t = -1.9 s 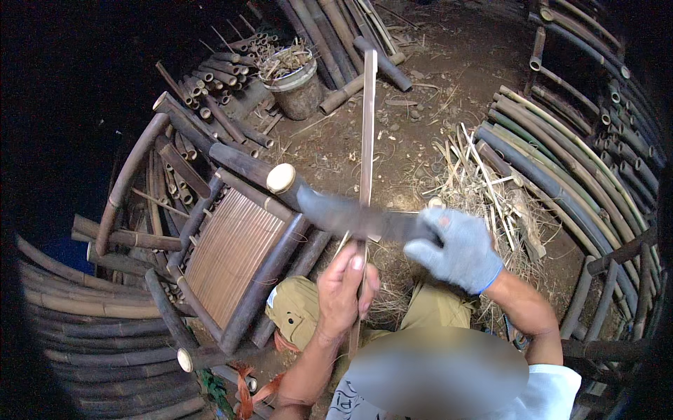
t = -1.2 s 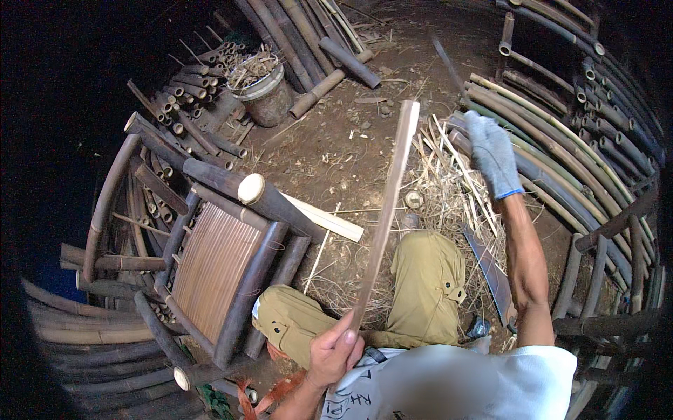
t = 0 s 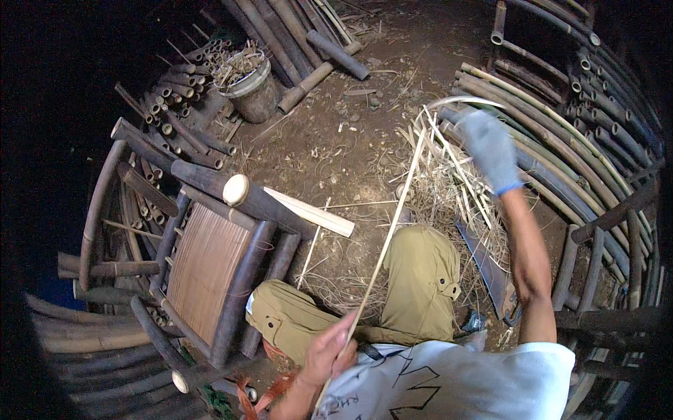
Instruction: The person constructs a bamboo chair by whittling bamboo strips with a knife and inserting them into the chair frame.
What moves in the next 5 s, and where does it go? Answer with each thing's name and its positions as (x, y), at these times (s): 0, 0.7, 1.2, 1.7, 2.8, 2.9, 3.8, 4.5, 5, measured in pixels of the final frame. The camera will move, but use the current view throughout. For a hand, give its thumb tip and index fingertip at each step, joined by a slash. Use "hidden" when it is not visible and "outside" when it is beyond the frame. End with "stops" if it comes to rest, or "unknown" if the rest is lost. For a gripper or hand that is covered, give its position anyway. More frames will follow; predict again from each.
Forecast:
machete with wooden handle: (461, 113) (394, 145) (416, 150) (383, 134) (345, 233) (342, 229) (390, 145) (487, 121) (437, 206)
thin bamboo slat: (386, 248) (387, 220) (210, 222) (359, 240) (329, 212) (329, 207) (381, 222) (246, 191) (171, 272)
left hand: (341, 333)/(358, 309) (369, 281)/(377, 259) (295, 230)/(290, 216) (349, 261)/(364, 251) (330, 252)/(342, 253) (329, 252)/(341, 253) (359, 296)/(359, 268) (244, 257)/(248, 251) (166, 271)/(168, 280)
right hand: (460, 125)/(465, 124) (412, 182)/(430, 174) (404, 184)/(411, 204) (358, 164)/(365, 178) (360, 253)/(377, 225) (358, 249)/(376, 221) (411, 180)/(425, 172) (474, 146)/(478, 154) (464, 207)/(473, 186)

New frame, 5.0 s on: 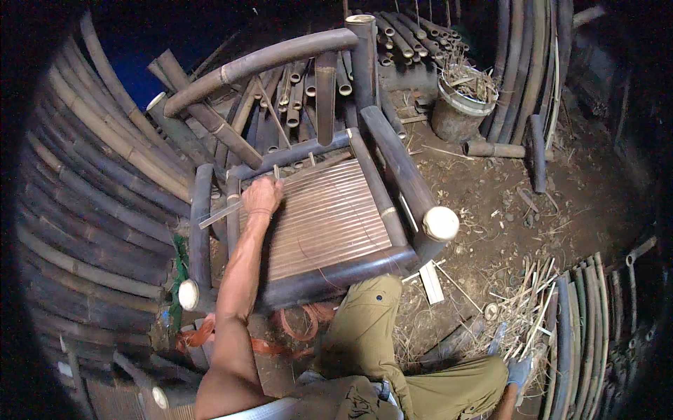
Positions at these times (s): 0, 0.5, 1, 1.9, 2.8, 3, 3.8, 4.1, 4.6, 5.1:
thin bamboo slat: (284, 185) (302, 169) (295, 175) (297, 178) (313, 181) (308, 179) (318, 191) (303, 182) (310, 182) (310, 181)
thin copper binding wire: (310, 255) (310, 255) (310, 255) (310, 255) (310, 255) (317, 226) (340, 243) (322, 219) (351, 177) (343, 195)
left hand: (281, 181)/(272, 187) (303, 165)/(301, 169) (287, 176)/(281, 177) (292, 175)/(290, 178) (326, 176)/(324, 172) (333, 176)/(322, 179) (342, 174)/(340, 178) (327, 165)/(329, 168) (331, 162)/(330, 170) (326, 171)/(325, 178)
right hand: (512, 361)/(530, 354) (535, 295)/(549, 282) (331, 172)/(340, 155) (330, 166)/(332, 155) (342, 178)/(346, 181) (321, 178)/(327, 188) (358, 176)/(360, 178) (331, 165)/(328, 150) (390, 133)/(380, 132) (347, 181)/(359, 189)

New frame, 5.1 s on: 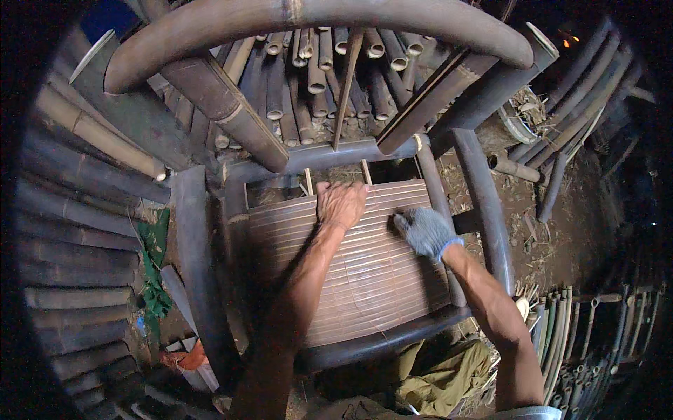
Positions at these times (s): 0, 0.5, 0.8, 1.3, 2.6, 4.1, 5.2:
thin copper binding wire: (381, 220) (395, 218) hidden hidden hidden (324, 220) (334, 222)
left hand: (365, 187)/(358, 192) (367, 189)/(360, 192) (366, 191)/(357, 192) (371, 194)/(364, 191) (308, 191)/(308, 190) (305, 171)/(301, 172) (315, 204)/(309, 206)
right hand: (400, 215)/(407, 222) (412, 225)/(414, 234) (377, 182)/(384, 188) (398, 191)/(396, 191) (332, 180)/(335, 177) (349, 185)/(350, 193) (369, 220)/(380, 227)

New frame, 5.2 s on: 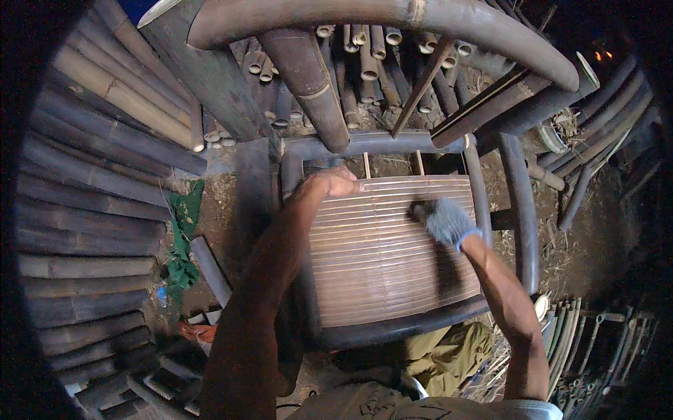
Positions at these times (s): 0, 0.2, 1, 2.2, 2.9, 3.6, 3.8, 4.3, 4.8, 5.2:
thin copper binding wire: (389, 206) (376, 212) (404, 189) hidden (397, 216) (389, 170) (382, 170) (365, 202) (383, 214) (405, 267)
left hand: (363, 188)/(355, 189) (365, 188)/(355, 186) (381, 191)/(380, 184) (364, 174)/(360, 173) (362, 182)/(355, 178) (364, 185)/(363, 184) (364, 183)/(360, 185) (366, 185)/(362, 186) (360, 182)/(358, 181) (326, 177)/(331, 165)
right hand: (417, 208)/(424, 215) (377, 226)/(382, 234) (433, 196)/(438, 192) (380, 175)/(378, 170) (418, 225)/(422, 226) (450, 158)/(430, 150) (410, 148)/(405, 153) (364, 203)/(375, 216) (393, 224)/(397, 224) (421, 296)/(427, 284)

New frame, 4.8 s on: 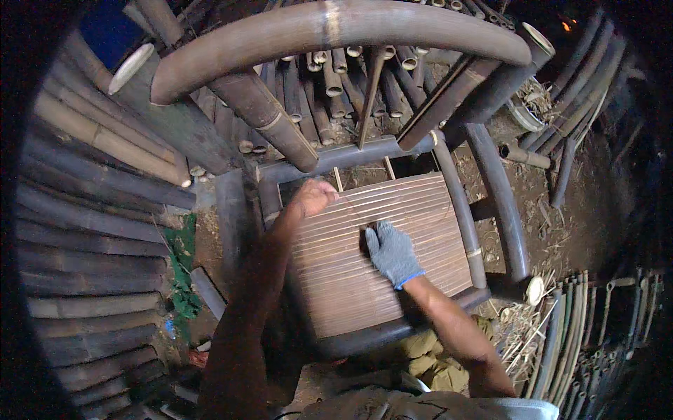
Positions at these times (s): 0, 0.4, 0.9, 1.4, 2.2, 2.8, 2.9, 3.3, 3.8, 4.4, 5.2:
thin bamboo slat: (365, 188) (365, 188) (365, 188) (363, 182) (381, 183) (392, 201) stops
wide split bamboo piece: hidden hidden (477, 291) (477, 291) (477, 291) (477, 291) (477, 291) (477, 291) (455, 253) (507, 309) (531, 350)
thin copper binding wire: (360, 223) (389, 270) (399, 273) hidden hidden hidden hidden hidden hidden hidden hidden
left hand: (337, 195)/(336, 195) (303, 196)/(307, 183) (378, 212)/(376, 214) (376, 174)/(366, 179) (376, 188)/(366, 190) (362, 171)/(353, 159) (362, 174)/(353, 158) (493, 317)/(489, 312) (461, 290)/(444, 281) (470, 362)/(475, 353) (554, 337)/(554, 325)
right hand: (370, 230)/(376, 230) (410, 296)/(414, 283) (408, 300)/(411, 293) (444, 303)/(462, 282) (394, 176)/(404, 187) (440, 384)/(441, 363) (485, 399)/(480, 386) (485, 373)/(490, 374) (475, 369)/(487, 365) (499, 354)/(498, 343) (484, 359)/(494, 355)

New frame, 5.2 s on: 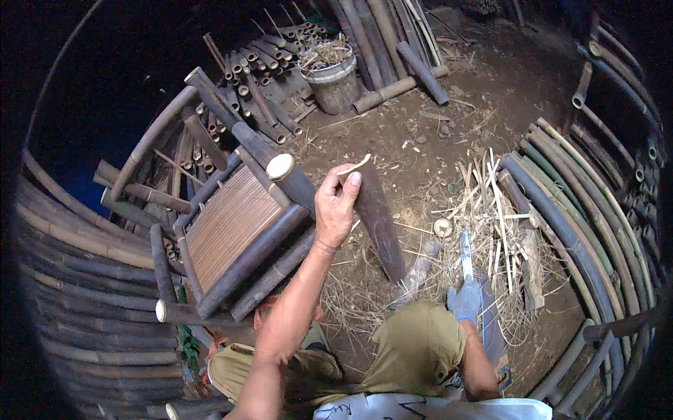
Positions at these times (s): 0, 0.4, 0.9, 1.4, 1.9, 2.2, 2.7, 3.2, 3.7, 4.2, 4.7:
machete with wooden handle: (467, 268) (469, 270) (444, 265) (402, 245) (400, 242) (412, 243) (410, 237) (405, 253) (412, 270) (434, 303) (455, 312)
wide split bamboo piece: (376, 218) (378, 222) (383, 206) (389, 203) (391, 202) (395, 200) (393, 200) (392, 202) (386, 193) (372, 177) (376, 213)
left hand: (360, 176)/(353, 168) (356, 188)/(350, 177) (352, 184)/(350, 172) (361, 186)/(358, 171) (366, 169)/(363, 161) (382, 157)/(374, 161) (382, 160)/(373, 164) (382, 163)/(371, 169) (366, 157)/(357, 163) (317, 136)/(318, 131) (341, 177)/(340, 174)
right hand: (452, 288)/(466, 277) (465, 296)/(474, 285) (450, 298)/(456, 282) (424, 280)/(429, 277) (421, 274)/(428, 278) (425, 275)/(429, 275) (425, 271)/(437, 275) (421, 279)/(433, 283) (416, 287)/(429, 291) (442, 328)/(450, 326) (507, 273)/(513, 274)

